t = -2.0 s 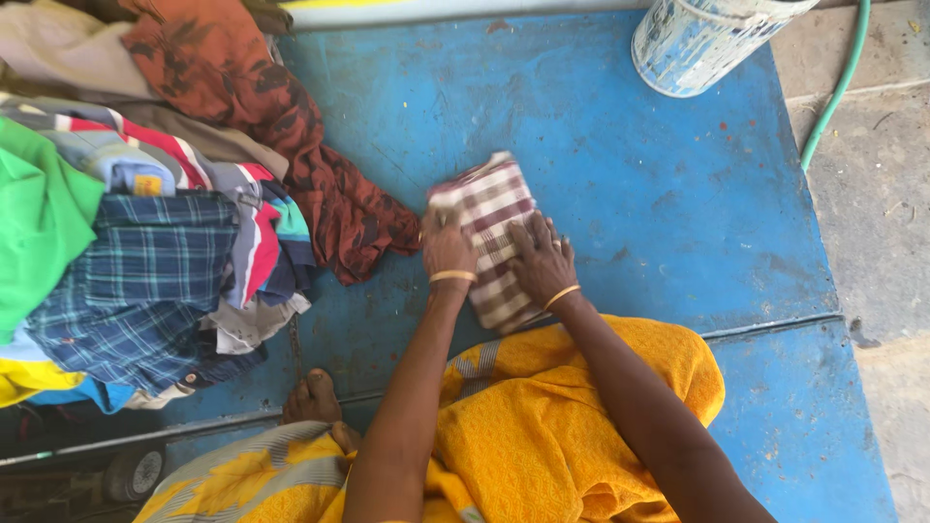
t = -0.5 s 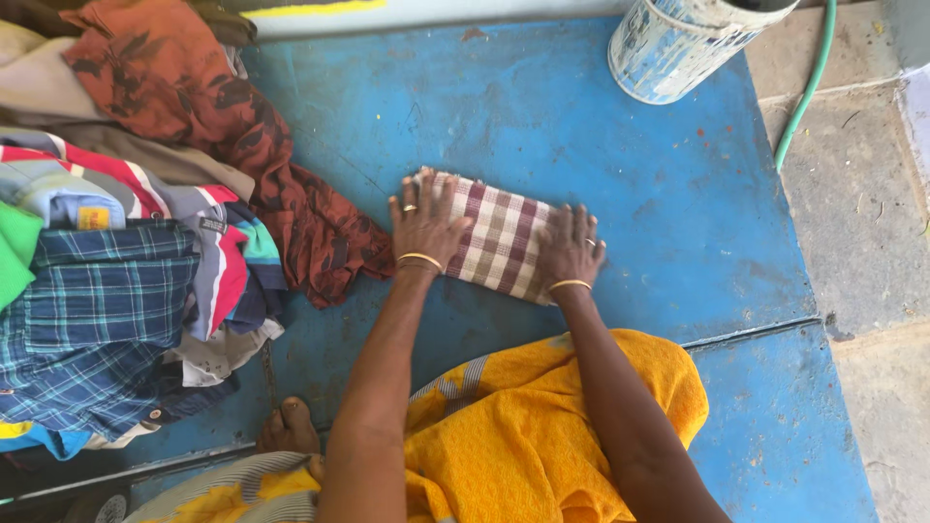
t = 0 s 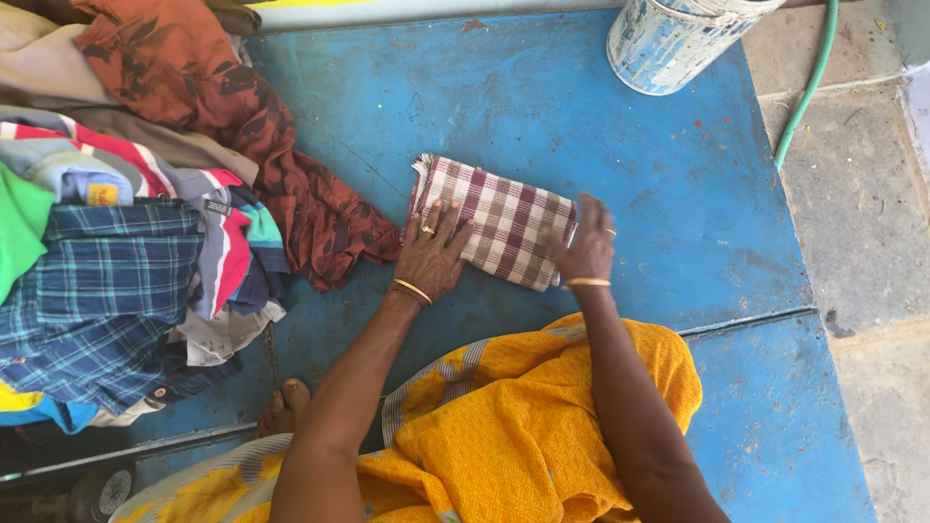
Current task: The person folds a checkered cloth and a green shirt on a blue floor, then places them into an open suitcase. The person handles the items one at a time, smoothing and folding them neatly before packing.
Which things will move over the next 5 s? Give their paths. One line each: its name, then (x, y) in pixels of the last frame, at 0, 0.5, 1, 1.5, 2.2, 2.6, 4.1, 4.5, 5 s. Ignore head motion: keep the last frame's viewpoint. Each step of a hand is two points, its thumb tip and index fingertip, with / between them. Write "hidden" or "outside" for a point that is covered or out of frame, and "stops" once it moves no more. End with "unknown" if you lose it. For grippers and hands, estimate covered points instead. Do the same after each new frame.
maroon and white checkered cloth: (491, 221) (493, 212) (493, 238) (492, 235) (494, 235) (494, 235) (486, 242) (455, 239) (517, 206)
left hand: (460, 261)/(470, 223) (447, 238)/(453, 221) (434, 203)/(419, 175) (480, 242)/(456, 199) (477, 243)/(454, 204) (493, 235)/(473, 197) (470, 222)/(459, 220) (518, 247)/(493, 214) (460, 209)/(465, 196)
right hand: (543, 237)/(584, 198) (547, 246)/(545, 224) (566, 206)/(587, 184) (502, 236)/(513, 199) (522, 227)/(535, 196) (502, 230)/(512, 193) (539, 216)/(556, 217) (545, 216)/(516, 217) (625, 178)/(601, 184)

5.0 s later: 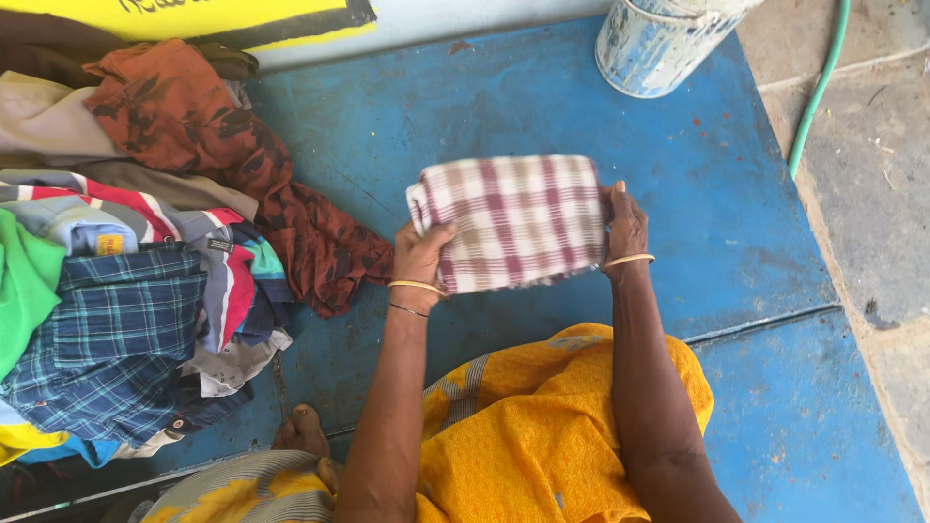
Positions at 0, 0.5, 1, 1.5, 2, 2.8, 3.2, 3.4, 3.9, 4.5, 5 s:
maroon and white checkered cloth: (511, 222) (491, 246) (488, 245) (482, 247) (482, 252) (480, 247) (483, 246) (484, 248) (469, 267) (396, 293) outside
left hand: (453, 229)/(459, 216) (479, 244)/(471, 213) (461, 242)/(432, 211) (460, 248)/(417, 218) (457, 252)/(416, 222) (475, 247)/(451, 211) (452, 235)/(427, 203) (473, 232)/(457, 197) (472, 256)/(456, 227) (379, 305)/(393, 276) outside
right hand: (619, 187)/(597, 195) (493, 240)/(492, 210) (519, 228)/(538, 194) (522, 222)/(540, 188) (515, 227)/(528, 194) (484, 245)/(490, 210) (529, 234)/(548, 205) (537, 238)/(564, 215) (521, 232)/(531, 228) (500, 259)/(450, 219) outside

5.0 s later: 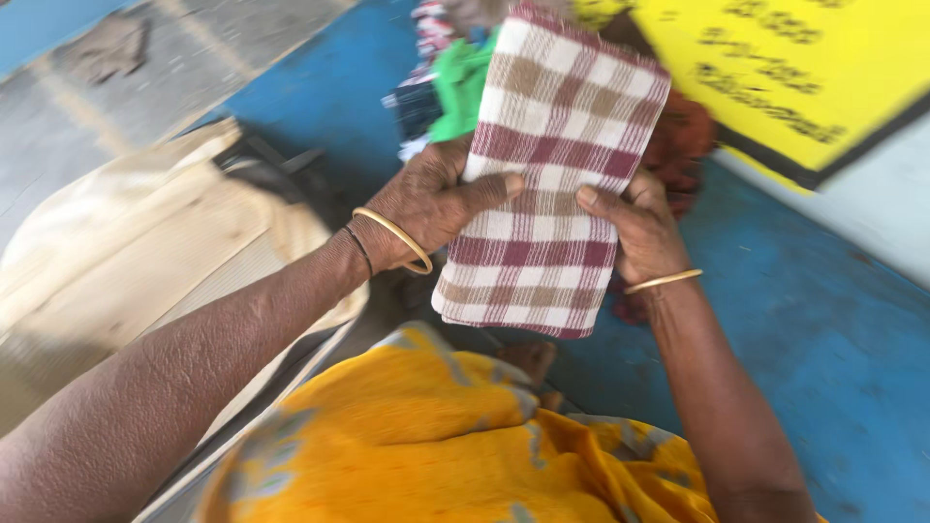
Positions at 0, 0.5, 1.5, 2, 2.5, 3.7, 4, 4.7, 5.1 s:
maroon and white checkered cloth: (549, 171) (142, 185) (251, 283) (276, 268) (307, 272) (291, 266) (283, 265) (290, 271) (290, 271)
green shirt: (462, 87) (462, 87) (462, 87) (462, 87) (462, 87) (462, 87) (462, 87) (462, 87) (503, 99)
left hand: (522, 188)/(526, 174) (158, 185)/(181, 175) (225, 287)/(229, 280) (322, 308)/(268, 277) (322, 260)/(298, 235) (342, 280)/(312, 241) (338, 282)/(336, 259) (487, 126)/(463, 94) (549, 129)/(530, 113)
right hand: (582, 195)/(577, 160) (244, 174)/(245, 125) (305, 261)/(285, 245) (293, 225)/(280, 172) (285, 224)/(277, 177) (328, 308)/(320, 285) (358, 277)/(345, 262) (599, 373)/(598, 360) (638, 385)/(631, 372)

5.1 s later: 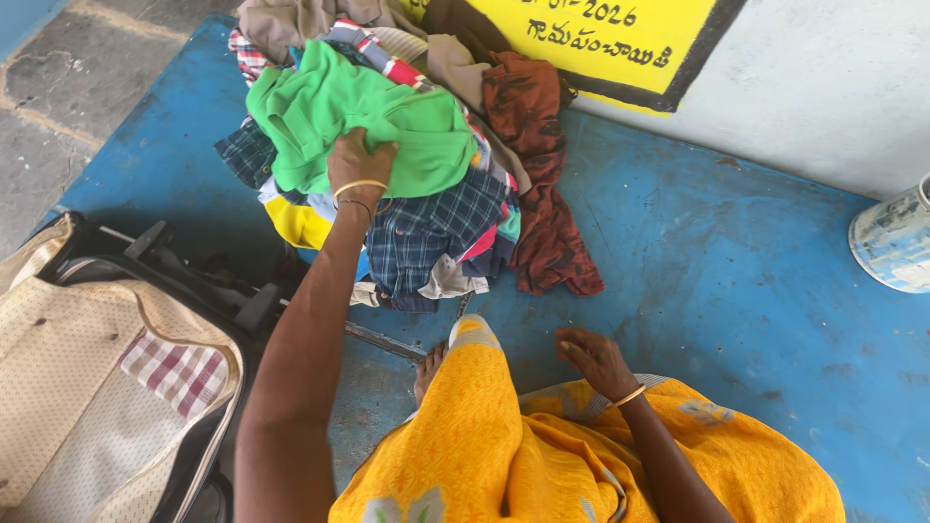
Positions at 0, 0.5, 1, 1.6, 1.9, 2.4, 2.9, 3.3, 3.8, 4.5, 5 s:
green shirt: (363, 123) (463, 127) (634, 133) (797, 337) (751, 315) (689, 285) (683, 286) (721, 309) (752, 302) (737, 312) (713, 329)
right hand: (566, 345)/(559, 336) (558, 340)/(584, 279) (747, 319)/(760, 294) (852, 288)/(805, 268) (889, 305)/(773, 234) (639, 334)/(684, 292) (700, 314)/(695, 278) (776, 269)/(743, 251) (898, 277)/(872, 253) (840, 282)/(847, 267) (753, 277)/(737, 234)

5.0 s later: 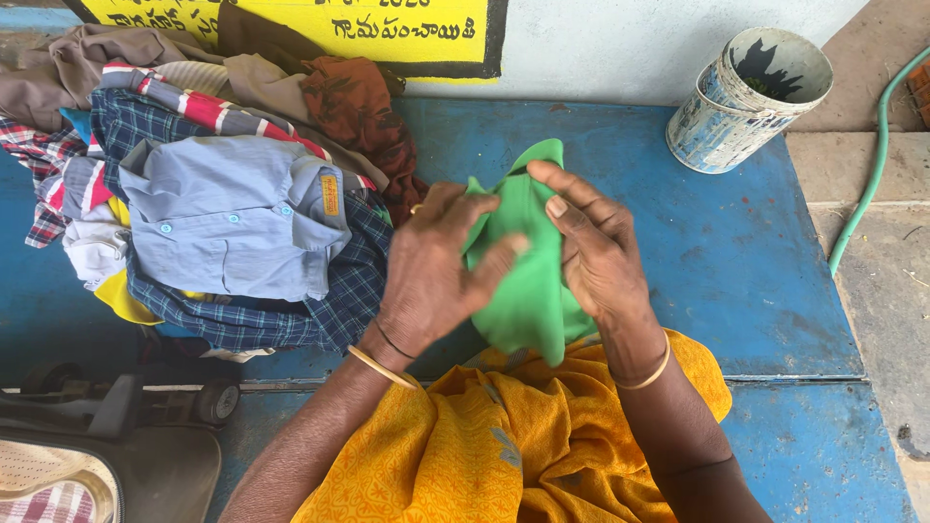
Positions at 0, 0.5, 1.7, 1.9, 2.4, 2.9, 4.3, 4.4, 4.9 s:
green shirt: (523, 261) (521, 272) (494, 270) (490, 272) (498, 273) (489, 269) (495, 300) (494, 288) (530, 191)
left hand: (508, 244)/(488, 198) (468, 245)/(494, 204) (461, 214)/(481, 217) (458, 214)/(476, 215) (455, 214)/(475, 206) (444, 206)/(462, 201) (491, 236)/(499, 245) (483, 221)/(499, 225) (302, 125)/(326, 126)
right hand: (555, 206)/(538, 174) (551, 227)/(538, 187) (512, 243)/(520, 233) (493, 271)/(501, 251) (540, 222)/(551, 223) (669, 203)/(667, 179) (515, 263)/(519, 227) (533, 240)/(547, 222) (732, 73)/(739, 88)

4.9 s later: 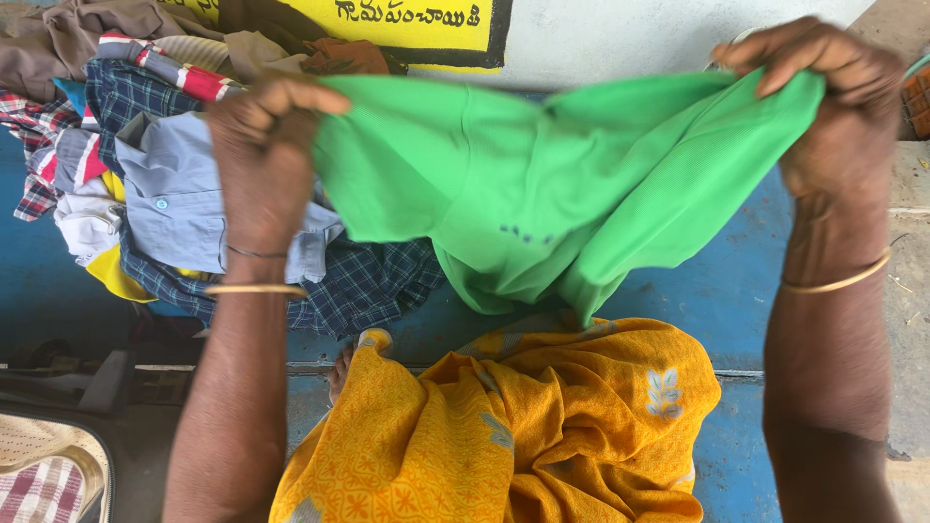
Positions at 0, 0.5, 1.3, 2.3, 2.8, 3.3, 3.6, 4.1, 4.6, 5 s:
green shirt: (545, 182) (563, 134) (555, 132) (521, 253) (507, 231) (518, 236) (525, 236) (535, 249) (540, 238) (521, 240)
left hand: (315, 106)/(340, 107) (218, 1)/(255, 8) (166, 15)/(189, 20) (363, 95)/(389, 92) (468, 149)/(492, 157) (408, 164)/(444, 167) (424, 173)/(457, 166) (472, 181)/(479, 224) (488, 216)/(482, 226) (484, 215)/(489, 244)
right hand: (756, 67)/(762, 83) (887, 28)/(867, 46) (867, 33)/(866, 42) (683, 239)/(649, 233) (528, 154)/(548, 157) (553, 142)/(569, 163) (564, 137)/(571, 163) (575, 159)/(575, 181) (572, 129)/(572, 150) (552, 146)/(553, 153)

